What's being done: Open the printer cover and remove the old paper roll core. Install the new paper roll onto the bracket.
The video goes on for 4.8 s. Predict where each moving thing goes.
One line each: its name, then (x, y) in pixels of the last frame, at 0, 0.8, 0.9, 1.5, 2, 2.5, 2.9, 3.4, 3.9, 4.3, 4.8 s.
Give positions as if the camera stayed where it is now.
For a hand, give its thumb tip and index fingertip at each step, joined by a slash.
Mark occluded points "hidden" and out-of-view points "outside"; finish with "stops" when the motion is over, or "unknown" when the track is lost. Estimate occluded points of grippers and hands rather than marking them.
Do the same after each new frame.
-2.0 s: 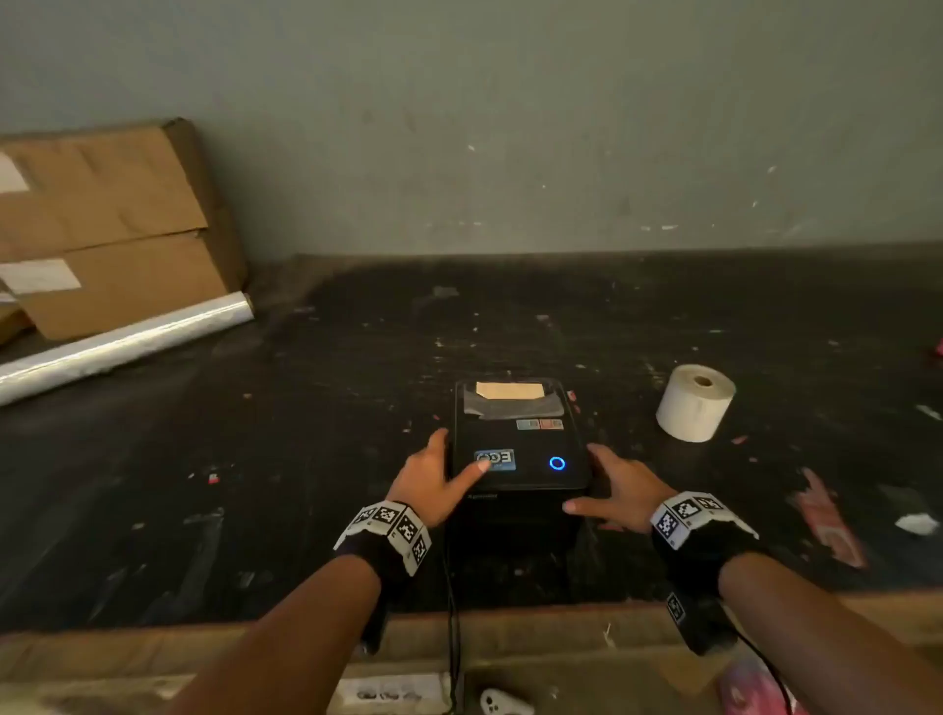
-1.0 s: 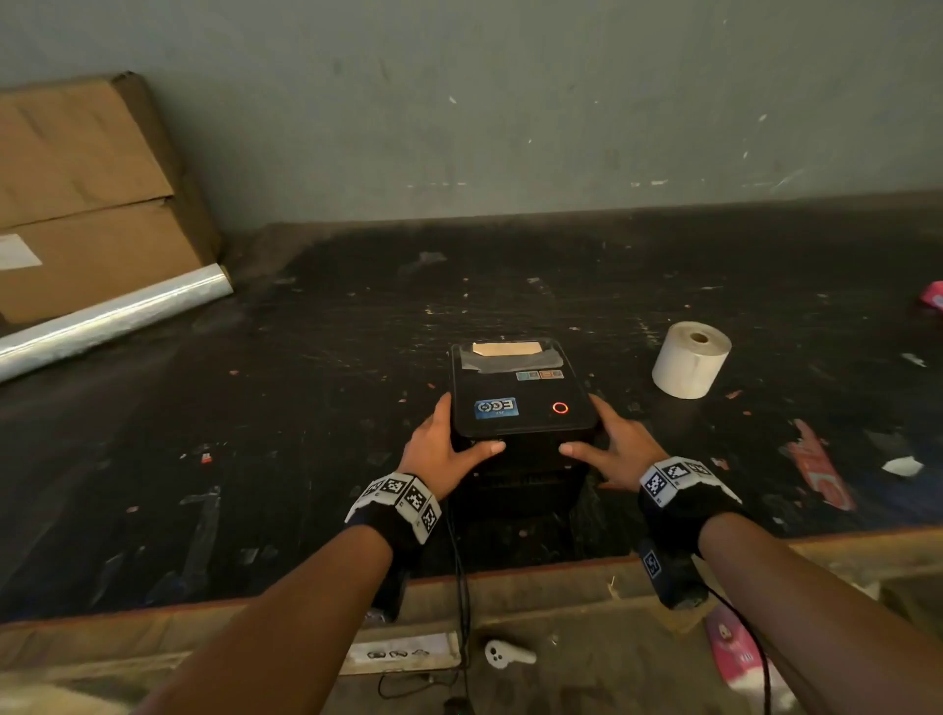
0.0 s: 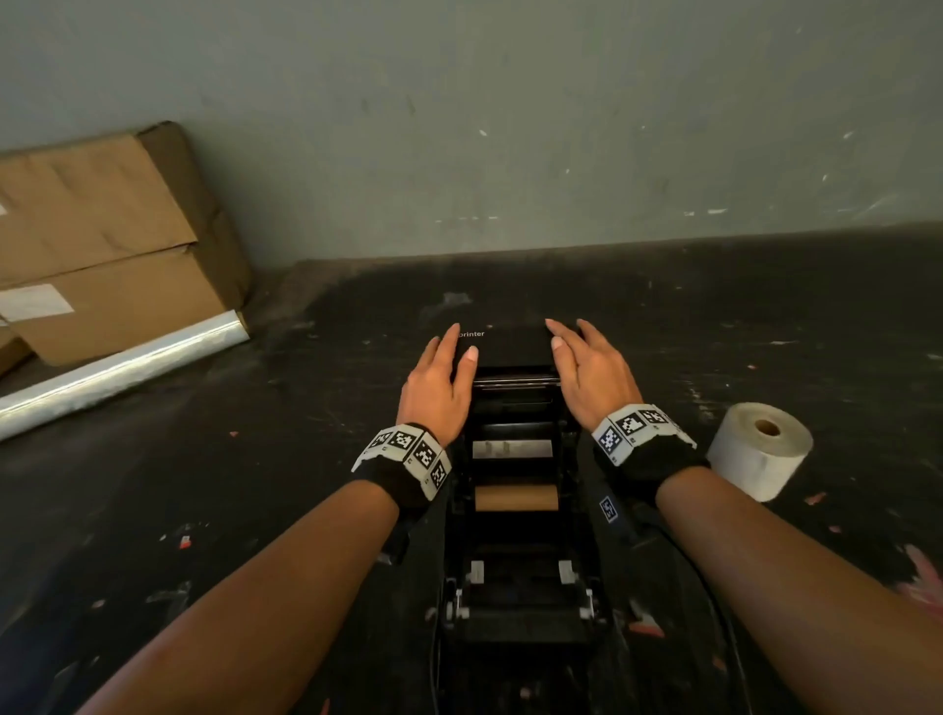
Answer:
brown cardboard roll core: (516, 498) (516, 498) (516, 498) (519, 495) (538, 460) (733, 522) (844, 516) (852, 482) (817, 480) (813, 482) (745, 526)
black roll spindle with flange: hidden hidden hidden (553, 497) (576, 466) (810, 560) outside outside (912, 475) (893, 474) (909, 530)
black spindle end disc: hidden hidden hidden hidden (483, 447) (657, 512) (689, 494) (705, 521) hidden hidden hidden
left hand: (470, 349)/(454, 322) (449, 389)/(427, 369) (450, 430)/(433, 408) (478, 483)/(476, 457) (487, 424)/(489, 413) (657, 504)/(655, 486) (703, 491)/(689, 474) (720, 527)/(696, 507) (721, 520)/(704, 494) (798, 501)/(791, 482) (736, 545)/(716, 519)
right hand: (559, 338)/(549, 319) (599, 352)/(615, 326) (612, 402)/(625, 381) (565, 498)/(552, 468) (600, 452)/(592, 420) (831, 520)/(804, 519) outside/(921, 519) (929, 463)/(901, 468) (881, 457)/(866, 460) (867, 462)/(847, 462) outside/(928, 518)

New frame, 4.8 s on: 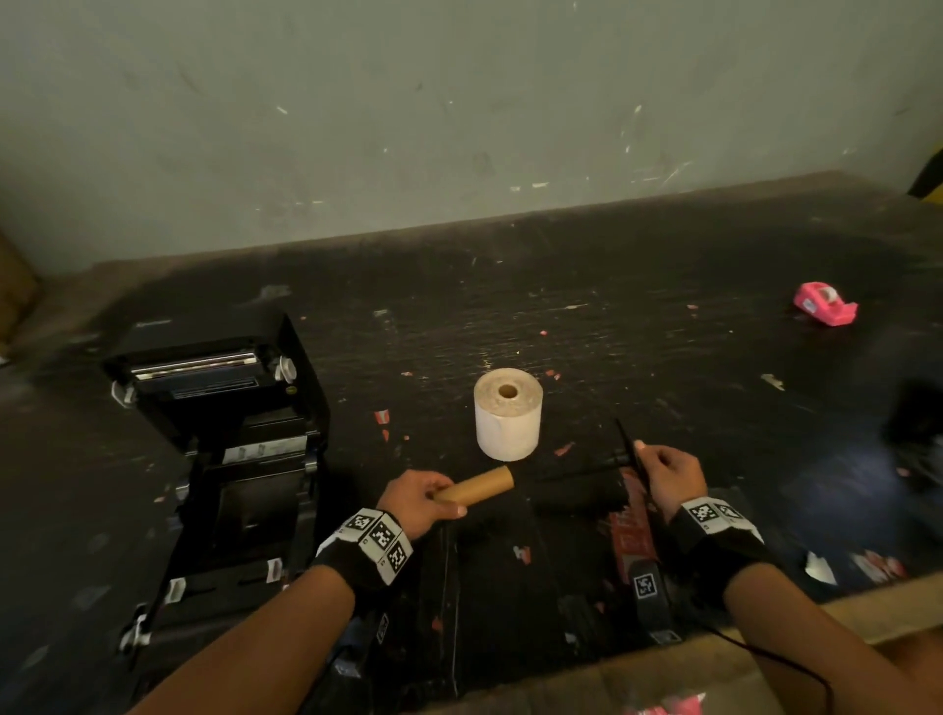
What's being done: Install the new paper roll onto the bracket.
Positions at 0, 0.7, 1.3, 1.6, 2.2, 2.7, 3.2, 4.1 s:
brown cardboard roll core: (474, 488) (484, 519) stops
white paper roll: (507, 414) (507, 414) (503, 414) (503, 415) (514, 372) (493, 369) (474, 380) (481, 377)
black roll spindle with flange: (589, 469) (560, 493) stops
left hand: (465, 508)/(459, 485) (480, 539)/(470, 511) (477, 414)/(479, 401) (471, 406)/(476, 395) (492, 353)/(475, 336) (477, 339)/(462, 329) (465, 350)/(451, 335) (472, 348)/(457, 334)
right hand: (638, 442)/(628, 453) (598, 466)/(601, 475) (494, 424)/(502, 386) (487, 421)/(494, 380) (534, 338)/(527, 344) (508, 351)/(498, 327) (481, 356)/(475, 353) (492, 363)/(491, 362)

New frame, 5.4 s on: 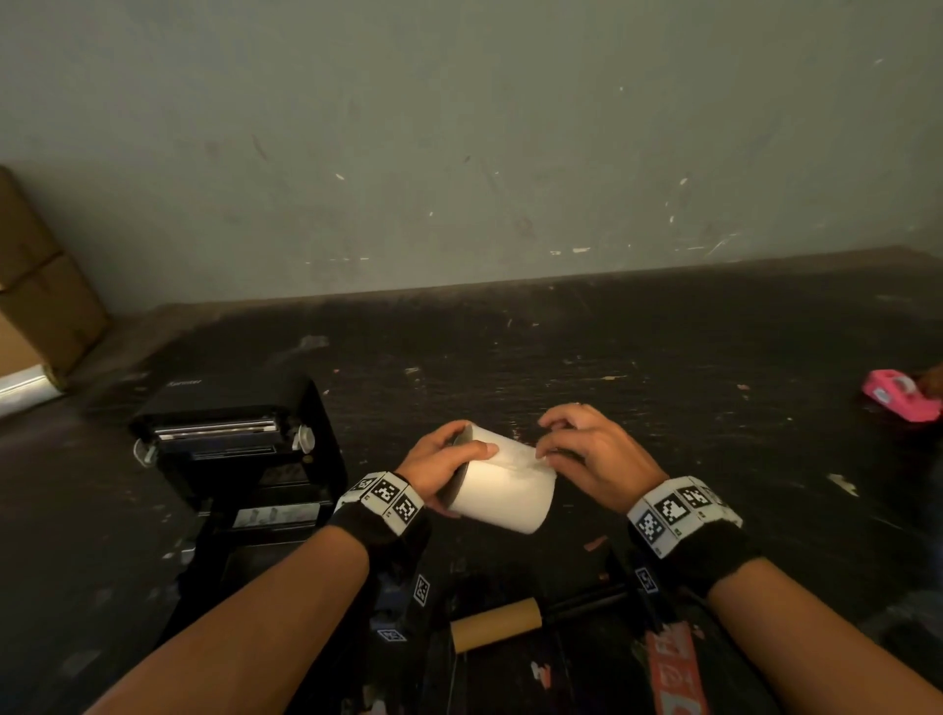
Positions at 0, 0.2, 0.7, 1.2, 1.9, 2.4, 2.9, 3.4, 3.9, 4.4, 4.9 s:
white paper roll: (502, 479) (505, 488) (487, 506) (494, 515) (494, 519) (503, 520) (501, 447) (485, 422) (475, 417) (509, 428) (524, 452)
black roll spindle with flange: (588, 601) (588, 601) (588, 601) (588, 601) (591, 604) (605, 590) (627, 449) (607, 424) (598, 422) (574, 435) (589, 455)
small white sealing tape scrap: (541, 454) (542, 450) (599, 512) (599, 538) stops
left hand: (495, 446)/(483, 430) (497, 457)/(490, 439) (485, 482)/(475, 459) (492, 494)/(482, 465) (498, 498)/(478, 466) (507, 502)/(485, 468) (481, 421)/(468, 399) (459, 398)/(457, 378) (444, 395)/(450, 376) (478, 405)/(482, 380) (493, 431)/(490, 402)
right hand: (547, 460)/(532, 453) (550, 443)/(541, 437) (602, 506)/(602, 505) (601, 530)/(609, 520) (620, 584)/(625, 586) (629, 561)/(633, 553) (677, 446)/(687, 433) (657, 424)/(666, 401) (653, 424)/(661, 402) (575, 436)/(573, 412) (579, 414)/(560, 394)

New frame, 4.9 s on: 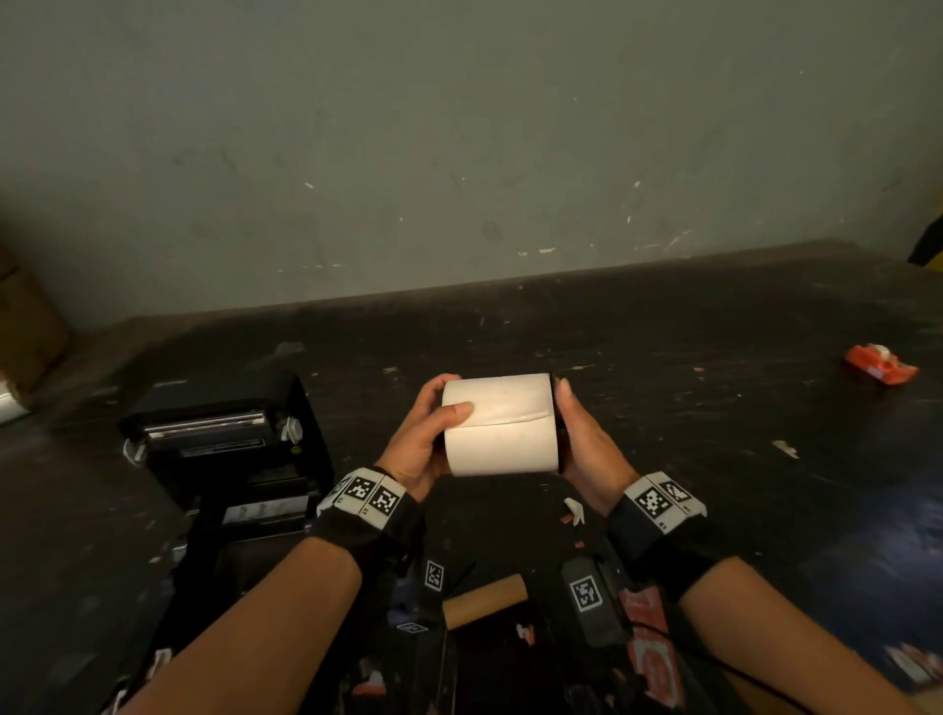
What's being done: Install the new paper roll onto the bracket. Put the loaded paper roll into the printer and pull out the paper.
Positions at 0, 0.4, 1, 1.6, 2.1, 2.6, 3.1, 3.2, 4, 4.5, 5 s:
white paper roll: (500, 425) (485, 468) (546, 489) (543, 507) (534, 485) (523, 445) (520, 440) (514, 440) (364, 476) (171, 523) (173, 518)
black roll spindle with flange: (556, 420) (533, 441) (547, 489) (545, 508) (536, 485) (526, 445) (523, 440) (517, 441) (378, 473) (265, 492) hidden
black spindle end disc: hidden hidden (438, 575) (455, 570) (436, 488) (460, 444) (463, 436) (461, 442) hidden hidden hidden
left hand: (470, 407)/(467, 383) (456, 450)/(452, 434) (443, 589)/(430, 554) (444, 589)/(441, 564) (436, 474)/(438, 465) (446, 438)/(458, 423) (458, 435)/(472, 421) (458, 434)/(475, 420) (322, 501)/(316, 445) (104, 551)/(127, 494) (111, 544)/(133, 471)
right hand: (545, 383)/(529, 373) (500, 451)/(516, 411) (558, 474)/(568, 439) (556, 497)/(568, 461) (547, 471)/(558, 442) (538, 434)/(552, 408) (534, 434)/(561, 387) (530, 436)/(561, 387) (361, 472)/(409, 408) (241, 494)/(230, 483) (239, 503)/(236, 499)

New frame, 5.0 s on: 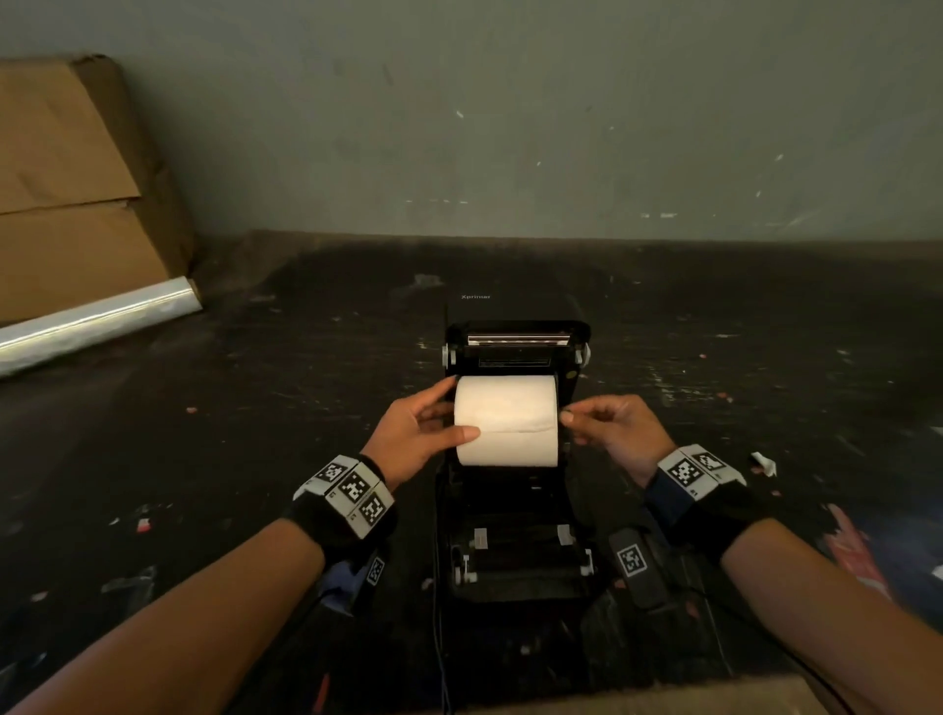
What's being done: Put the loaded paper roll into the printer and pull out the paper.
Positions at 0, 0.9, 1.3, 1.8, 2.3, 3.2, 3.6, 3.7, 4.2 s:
white paper roll: (507, 420) (516, 452) (520, 468) (519, 469) stops
left hand: (472, 434)/(459, 375) (489, 470)/(466, 408) (493, 486)/(471, 425) (492, 493)/(473, 429) (490, 473)/(474, 457) (492, 504)/(486, 508) (491, 504)/(486, 514) stops
right hand: (563, 415)/(558, 411) (563, 455)/(555, 447) (565, 459)/(560, 458) (545, 460)/(562, 467) (548, 466)/(568, 478) (548, 497)/(565, 512) (549, 510)/(569, 526) (549, 513)/(568, 529) (549, 513)/(563, 531)

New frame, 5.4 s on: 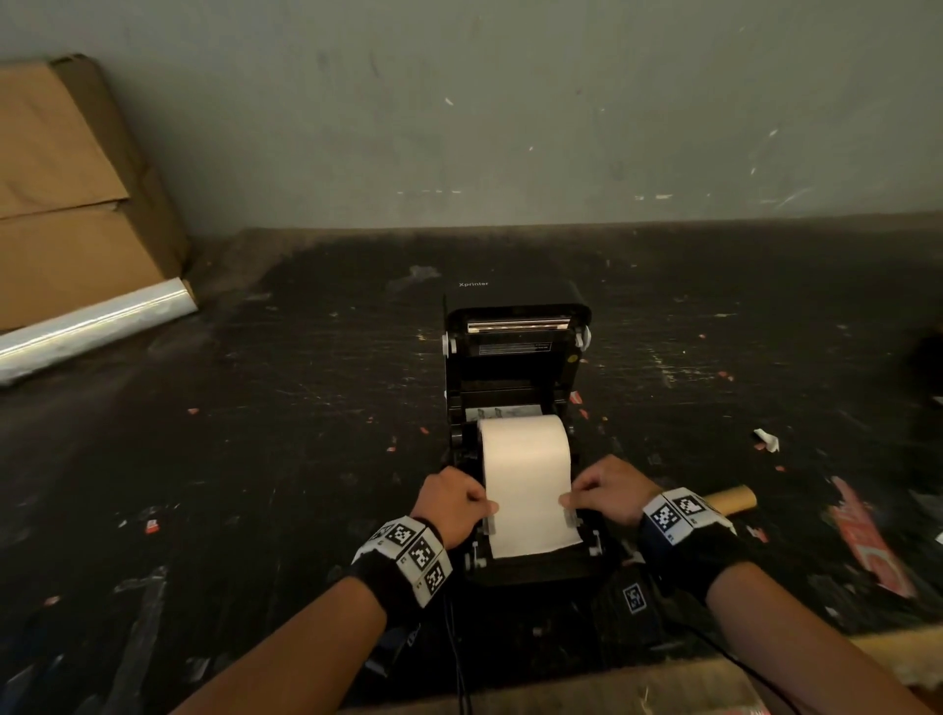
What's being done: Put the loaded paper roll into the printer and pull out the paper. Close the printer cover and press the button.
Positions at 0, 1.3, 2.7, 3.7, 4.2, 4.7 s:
black label printer cover: (516, 332) (516, 332) (516, 332) (513, 322) (512, 326) (537, 388)
left hand: (496, 498)/(490, 504) (517, 548)/(520, 544) (526, 683)/(523, 659) (474, 265)/(464, 302) (484, 259)/(454, 312) (495, 325)/(480, 360)
right hand: (558, 496)/(561, 503) (582, 575)/(577, 553) (617, 625)/(610, 620) (570, 275)/(575, 281) (573, 272)/(554, 316) (607, 343)/(592, 341)

